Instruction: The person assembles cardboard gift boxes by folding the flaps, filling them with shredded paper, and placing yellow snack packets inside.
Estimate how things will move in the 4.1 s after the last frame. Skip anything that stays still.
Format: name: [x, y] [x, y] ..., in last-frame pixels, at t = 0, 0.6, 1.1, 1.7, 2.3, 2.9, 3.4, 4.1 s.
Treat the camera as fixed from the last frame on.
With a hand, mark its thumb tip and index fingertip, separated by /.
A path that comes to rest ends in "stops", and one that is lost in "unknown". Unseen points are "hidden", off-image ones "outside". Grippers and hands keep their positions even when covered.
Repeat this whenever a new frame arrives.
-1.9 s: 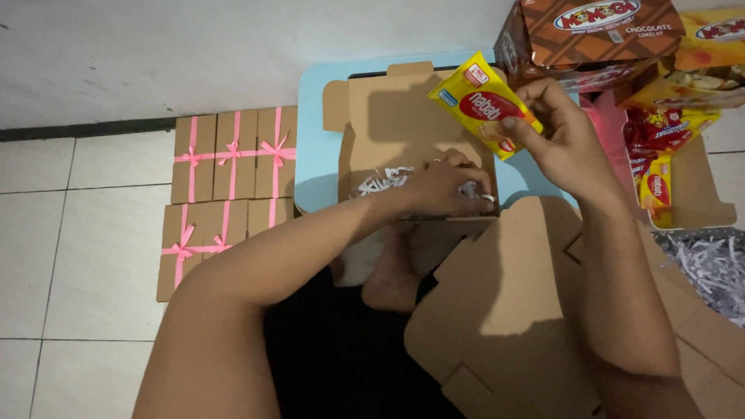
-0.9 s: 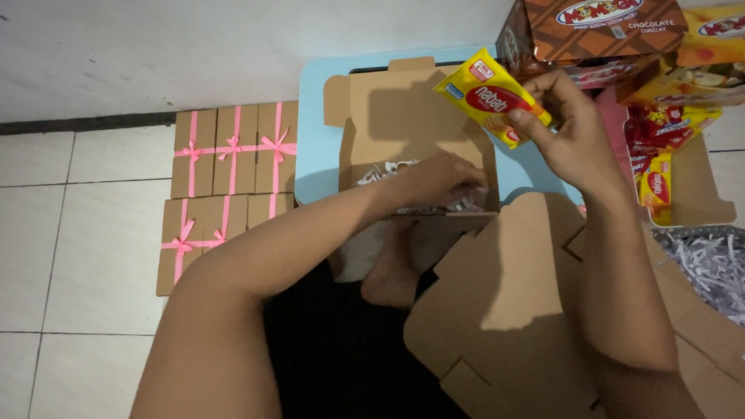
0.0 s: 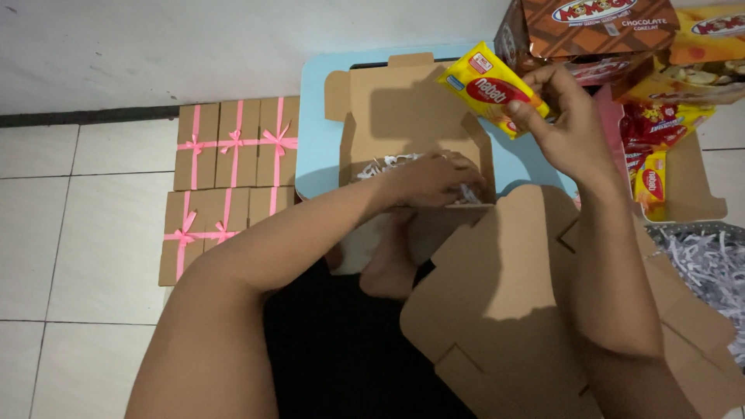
yellow Nabati snack packet: [494, 91] [501, 89] [492, 93] [490, 95] [485, 98] [454, 132] [407, 185] [408, 190]
bunch of white shredded paper: [413, 182] [417, 187] [419, 193] [416, 190] [411, 156] stops
left hand: [456, 192]/[482, 188] [464, 188]/[465, 190] [464, 172]/[481, 170] [451, 164]/[448, 164] [417, 145]/[417, 149] [399, 154]/[393, 155] [385, 110]/[387, 107] [404, 212]/[410, 154]
right hand: [513, 105]/[524, 90] [516, 107]/[527, 91] [514, 108]/[525, 92] [513, 111]/[524, 94] [510, 110]/[520, 96] [485, 138]/[486, 116] [422, 180]/[418, 159] [428, 209]/[425, 159]

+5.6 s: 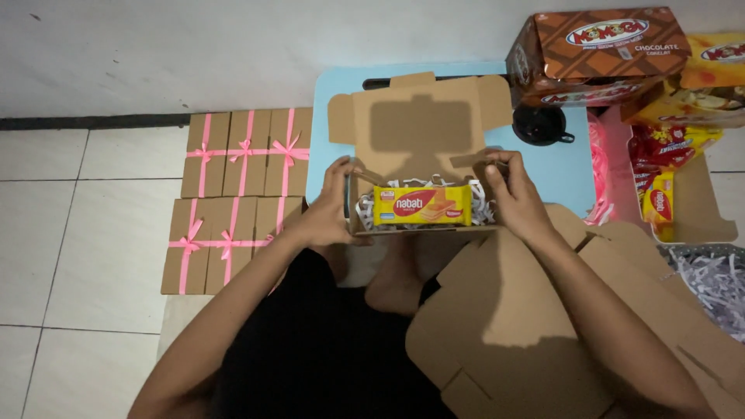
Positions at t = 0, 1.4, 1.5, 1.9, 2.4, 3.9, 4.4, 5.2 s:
left hand: [374, 244]/[363, 168] [372, 218]/[345, 166] [372, 218]/[344, 172] [372, 220]/[341, 175] [372, 222]/[341, 174] [381, 205]/[345, 154] [386, 188]/[365, 160] [398, 198]/[389, 177]
right hand: [490, 162]/[488, 155] [500, 152]/[491, 134] [515, 145]/[509, 131] [500, 159]/[492, 152] [508, 153]/[512, 134] [486, 173]/[481, 150] [447, 192]/[453, 167] [441, 194]/[446, 180]

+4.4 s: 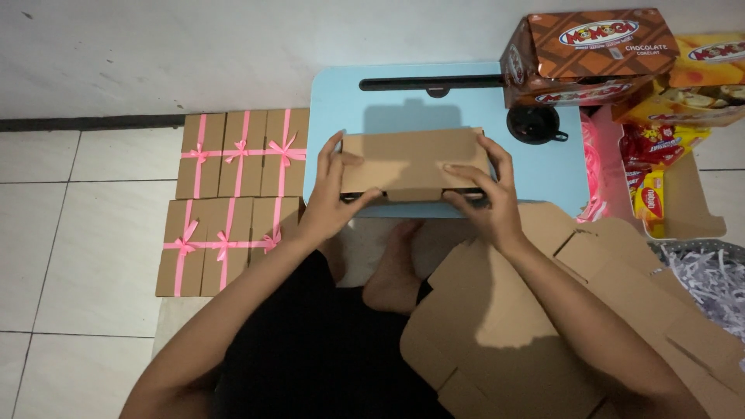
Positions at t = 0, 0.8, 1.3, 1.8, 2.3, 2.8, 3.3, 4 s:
brown cardboard gift box: [413, 165] [418, 165] [416, 166] [416, 164] [418, 162] [418, 161] [418, 161] [406, 147]
left hand: [382, 189]/[362, 161] [394, 199]/[386, 178] [394, 203]/[390, 187] [407, 199]/[392, 184] [407, 191]/[397, 184] [407, 193]/[399, 175] [406, 189]/[401, 180] [387, 199]/[391, 169]
right hand: [443, 192]/[449, 168] [437, 194]/[441, 181] [436, 196]/[439, 184] [435, 196]/[437, 183] [439, 192]/[443, 186] [439, 189]/[443, 177] [439, 187]/[442, 183] [465, 170]/[478, 158]

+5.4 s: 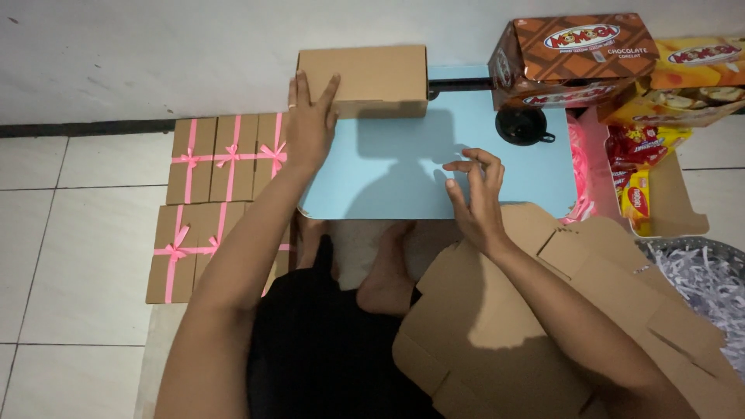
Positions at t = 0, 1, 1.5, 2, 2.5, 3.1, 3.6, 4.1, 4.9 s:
flat die-cut cardboard box blank: [530, 326] [530, 326] [555, 363] [557, 365] [563, 344] [395, 165] [386, 170] [383, 164] [384, 157]
left hand: [332, 106]/[335, 76] [416, 268]/[436, 240] [405, 258]/[428, 238] [409, 258]/[429, 239] [426, 231]/[439, 229] [317, 154]/[301, 122] [382, 220]/[375, 176] [355, 163]/[355, 162] [331, 130]/[338, 145]
right hand: [452, 178]/[446, 165] [541, 239]/[533, 216] [567, 288]/[581, 266] [558, 286]/[577, 266] [671, 258]/[691, 255] [506, 116]/[546, 70] [470, 169]/[479, 147] [417, 225]/[421, 216] [431, 187]/[434, 159]

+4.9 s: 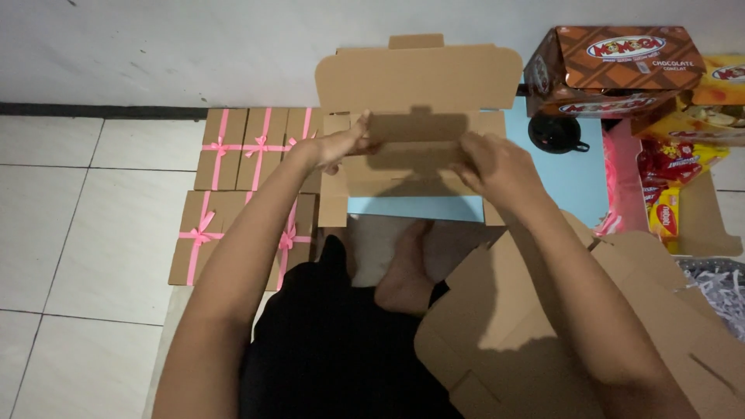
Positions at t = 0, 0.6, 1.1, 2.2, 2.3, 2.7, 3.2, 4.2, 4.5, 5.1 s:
flat die-cut cardboard box blank: [416, 140] [415, 154] [410, 160] [406, 166] [406, 166] [403, 160] [401, 158] [400, 158] [403, 164] [409, 174]
left hand: [369, 108]/[370, 128] [383, 211]/[392, 158] [392, 220]/[401, 163] [392, 209]/[387, 153] [393, 208]/[387, 152] [394, 205]/[384, 154] [394, 200]/[383, 153] [393, 202]/[383, 153] [393, 210]/[385, 157] [399, 219]/[397, 163]
right hand: [459, 172]/[464, 145] [494, 165]/[500, 143] [484, 135]/[484, 127] [476, 169]/[492, 131] [488, 191]/[504, 129] [489, 185]/[493, 145] [476, 176]/[480, 147] [469, 182]/[474, 127] [479, 181]/[488, 125] [492, 150]/[503, 132]

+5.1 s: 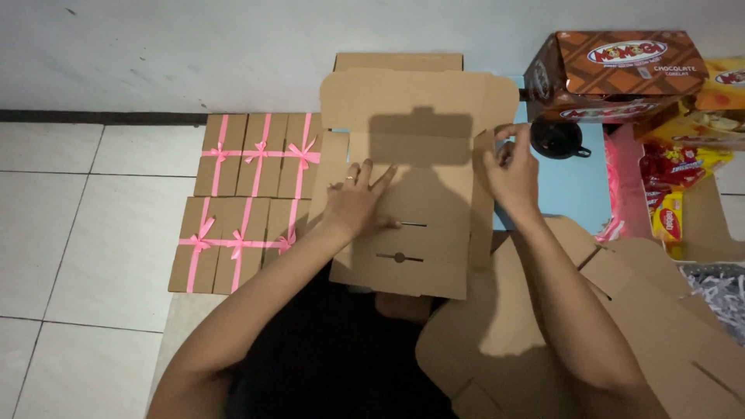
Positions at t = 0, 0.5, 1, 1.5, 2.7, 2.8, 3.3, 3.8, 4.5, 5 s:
left hand: [397, 226]/[395, 170] [384, 201]/[380, 164] [334, 187]/[316, 171] [339, 160]/[325, 154] [308, 208]/[313, 207] [307, 206]/[306, 196] [365, 212]/[372, 161] [384, 229]/[388, 177] [380, 165]/[331, 99] [394, 181]/[371, 132]
right hand: [490, 156]/[501, 138] [464, 154]/[476, 137] [484, 176]/[487, 148] [486, 173]/[486, 149] [486, 173]/[486, 150] [486, 174]/[486, 151] [494, 147]/[530, 114] [463, 148]/[470, 109] [455, 164]/[488, 117] [468, 119]/[495, 74]

